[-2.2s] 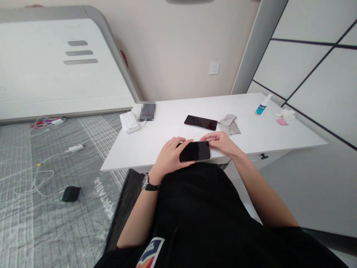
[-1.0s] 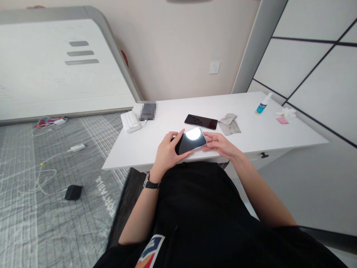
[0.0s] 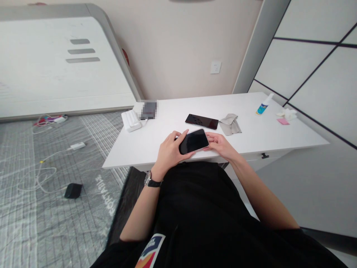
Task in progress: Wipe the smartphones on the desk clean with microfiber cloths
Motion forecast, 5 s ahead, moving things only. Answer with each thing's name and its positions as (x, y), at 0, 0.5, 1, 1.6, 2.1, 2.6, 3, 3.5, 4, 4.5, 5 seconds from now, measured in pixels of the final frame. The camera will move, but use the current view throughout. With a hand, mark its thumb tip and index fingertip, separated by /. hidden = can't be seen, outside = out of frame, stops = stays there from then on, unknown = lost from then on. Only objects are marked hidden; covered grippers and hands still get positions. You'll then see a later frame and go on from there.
lavender smartphone: (194, 141) (194, 142) (192, 142) (186, 141) (149, 132) (192, 147) (196, 141) (200, 146) (205, 139) (189, 155) (192, 150)
clear phone case: (194, 142) (194, 142) (194, 143) (201, 139) (172, 140) (163, 135) stops
grey microfiber cloth: (230, 124) (230, 124) (230, 124) (230, 124) (230, 124) (226, 126) (233, 122) (213, 133) (197, 143) (199, 143) (203, 135)
left hand: (193, 151)/(189, 130) (193, 151)/(188, 130) (195, 155)/(190, 130) (190, 152)/(188, 131) (157, 142)/(151, 124) (193, 155)/(192, 141) (196, 137)/(196, 137) (205, 155)/(201, 135) (193, 163)/(183, 133) (195, 161)/(183, 135) (195, 161)/(183, 135)
right hand: (206, 147)/(197, 136) (207, 148)/(197, 137) (208, 149)/(198, 136) (202, 147)/(202, 128) (191, 141)/(184, 130) (226, 124)/(225, 119) (236, 118)/(235, 119) (206, 142)/(200, 139) (192, 165)/(185, 151) (190, 167)/(190, 143) (193, 156)/(195, 136)

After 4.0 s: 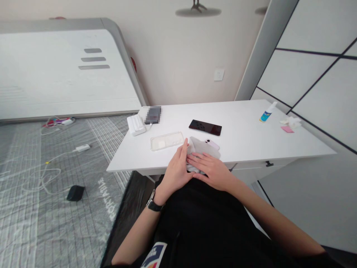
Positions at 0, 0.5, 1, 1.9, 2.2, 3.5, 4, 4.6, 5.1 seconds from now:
lavender smartphone: (209, 146) (192, 162) (195, 157) (196, 160) (207, 147) (193, 163) (194, 156) (199, 155) (202, 153)
grey microfiber cloth: (201, 151) (203, 150) (207, 143) (203, 148) (200, 157) (206, 151) (207, 149) (214, 141) (220, 146)
right hand: (195, 172)/(188, 157) (193, 174)/(193, 149) (196, 163)/(198, 143) (193, 174)/(192, 151) (193, 189)/(188, 161) (196, 178)/(196, 152) (200, 172)/(200, 151) (207, 153)/(208, 143) (219, 146)/(214, 141)

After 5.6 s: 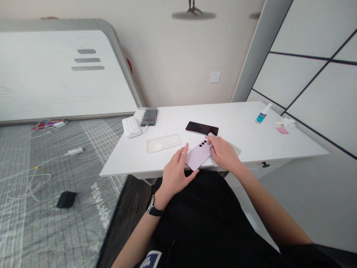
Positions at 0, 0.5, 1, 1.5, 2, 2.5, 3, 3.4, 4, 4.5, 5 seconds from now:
lavender smartphone: (199, 154) (198, 154) (194, 157) (190, 160) (190, 162) (190, 162) (190, 162) (208, 148) (196, 156) (208, 147) (194, 157)
grey microfiber cloth: (220, 149) (219, 147) (202, 151) (203, 151) (206, 151) (201, 153) (206, 150) (198, 156) (215, 150) (199, 155) (207, 145)
right hand: (213, 147)/(204, 139) (213, 154)/(212, 145) (190, 178)/(191, 151) (195, 177)/(195, 151) (195, 178)/(197, 150) (195, 183)/(192, 155) (193, 175)/(198, 146) (189, 185)/(188, 153) (195, 175)/(202, 148) (187, 184)/(185, 158) (197, 161)/(198, 144)

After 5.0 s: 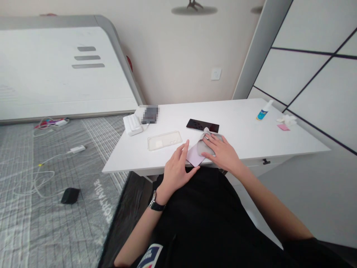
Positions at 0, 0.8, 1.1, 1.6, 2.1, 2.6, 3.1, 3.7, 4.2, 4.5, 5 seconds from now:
lavender smartphone: (195, 155) (194, 157) (194, 158) (209, 144) (195, 157) (190, 160) (210, 144) hidden hidden hidden (212, 144)
grey microfiber cloth: (208, 143) (203, 150) (208, 147) (199, 151) (204, 147) (203, 150) (199, 154) stops
left hand: (198, 167)/(189, 142) (196, 167)/(189, 142) (197, 167)/(188, 142) (196, 168)/(188, 142) (198, 167)/(189, 142) (196, 167)/(189, 142) (194, 166)/(189, 142) (196, 166)/(189, 142) (193, 167)/(188, 144) (188, 165)/(188, 151) (191, 164)/(189, 152)
right hand: (198, 159)/(199, 143) (190, 174)/(193, 147) (194, 165)/(199, 142) (189, 176)/(188, 151) (196, 160)/(198, 143) (193, 169)/(193, 148) (192, 181)/(190, 153) (191, 174)/(193, 147) (195, 180)/(191, 154) (194, 179)/(193, 152) (189, 184)/(188, 155)

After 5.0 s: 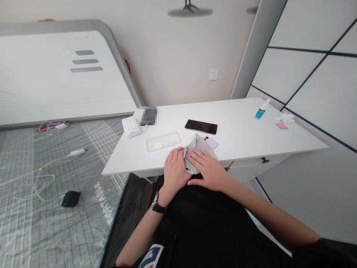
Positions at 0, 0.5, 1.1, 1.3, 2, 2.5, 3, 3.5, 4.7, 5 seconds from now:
lavender smartphone: (210, 143) (191, 155) (193, 155) (194, 154) (194, 154) (193, 154) (193, 155) (193, 154) (193, 154) (212, 143)
grey microfiber cloth: (198, 150) (206, 144) (208, 143) (208, 142) (209, 142) (209, 142) (210, 142) (211, 142) (211, 143) (199, 149)
left hand: (190, 164)/(187, 151) (197, 164)/(188, 152) (197, 163)/(188, 152) (197, 163)/(188, 152) (197, 163)/(188, 152) (197, 163)/(188, 151) (197, 162)/(188, 151) (197, 162)/(188, 151) (197, 162)/(189, 151) (194, 163)/(187, 152)
right hand: (188, 183)/(186, 154) (196, 157)/(202, 139) (200, 158)/(202, 141) (200, 157)/(202, 144) (199, 157)/(202, 143) (199, 156)/(202, 144) (199, 151)/(200, 144) (199, 150)/(202, 144) (199, 149)/(201, 142) (187, 171)/(187, 151)

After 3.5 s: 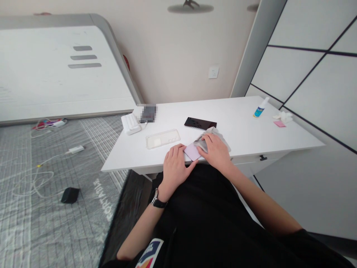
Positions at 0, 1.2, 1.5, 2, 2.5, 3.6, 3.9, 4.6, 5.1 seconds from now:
lavender smartphone: (192, 151) (193, 151) (211, 141) (208, 141) (211, 140) (189, 155) (190, 150) (188, 152) (193, 147)
grey microfiber cloth: (210, 140) (210, 140) (199, 146) (197, 150) (199, 150) (202, 141) (201, 140) (199, 140) (202, 137)
left hand: (197, 159)/(188, 148) (197, 159)/(188, 148) (193, 160)/(186, 149) (188, 159)/(188, 149) (190, 160)/(188, 149) (196, 158)/(187, 146) (192, 158)/(185, 143) (189, 155)/(182, 139) (190, 155)/(188, 150)
right hand: (198, 147)/(201, 141) (198, 146)/(200, 139) (187, 168)/(186, 148) (189, 183)/(185, 158) (196, 175)/(193, 150) (192, 161)/(194, 139) (192, 153)/(197, 131) (194, 152)/(197, 130) (196, 148)/(199, 128)

